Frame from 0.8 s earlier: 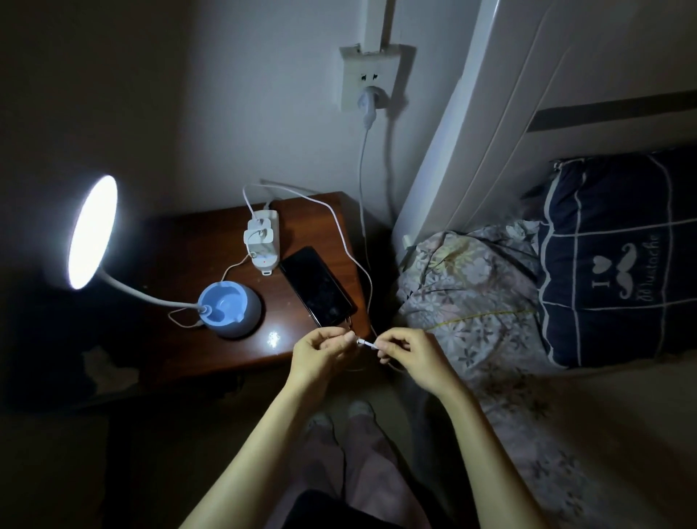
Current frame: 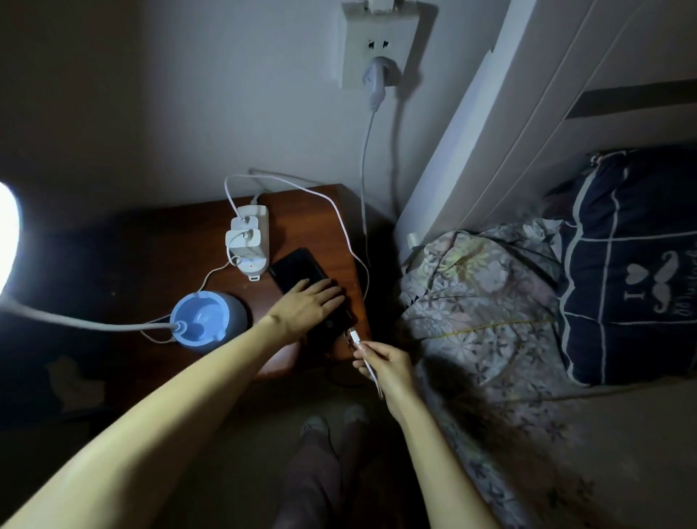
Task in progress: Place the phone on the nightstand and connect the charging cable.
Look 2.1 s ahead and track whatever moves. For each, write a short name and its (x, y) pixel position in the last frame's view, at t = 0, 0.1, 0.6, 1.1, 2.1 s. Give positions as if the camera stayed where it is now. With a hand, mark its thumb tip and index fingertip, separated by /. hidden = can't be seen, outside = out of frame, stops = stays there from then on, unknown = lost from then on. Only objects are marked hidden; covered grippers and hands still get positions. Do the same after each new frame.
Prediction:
black smartphone: (313, 292) (312, 292) (324, 303) (327, 311) (317, 320)
white charging cable: (357, 341) (359, 339) (380, 316) (382, 312) (375, 325)
left hand: (319, 318)/(346, 288) (325, 315)/(351, 292) (345, 339)/(352, 279) (369, 341)/(348, 275) (355, 355)/(353, 283)
right hand: (359, 349)/(355, 345) (360, 346)/(357, 341) (385, 320)/(379, 314) (387, 318)/(385, 310) (379, 324)/(374, 324)

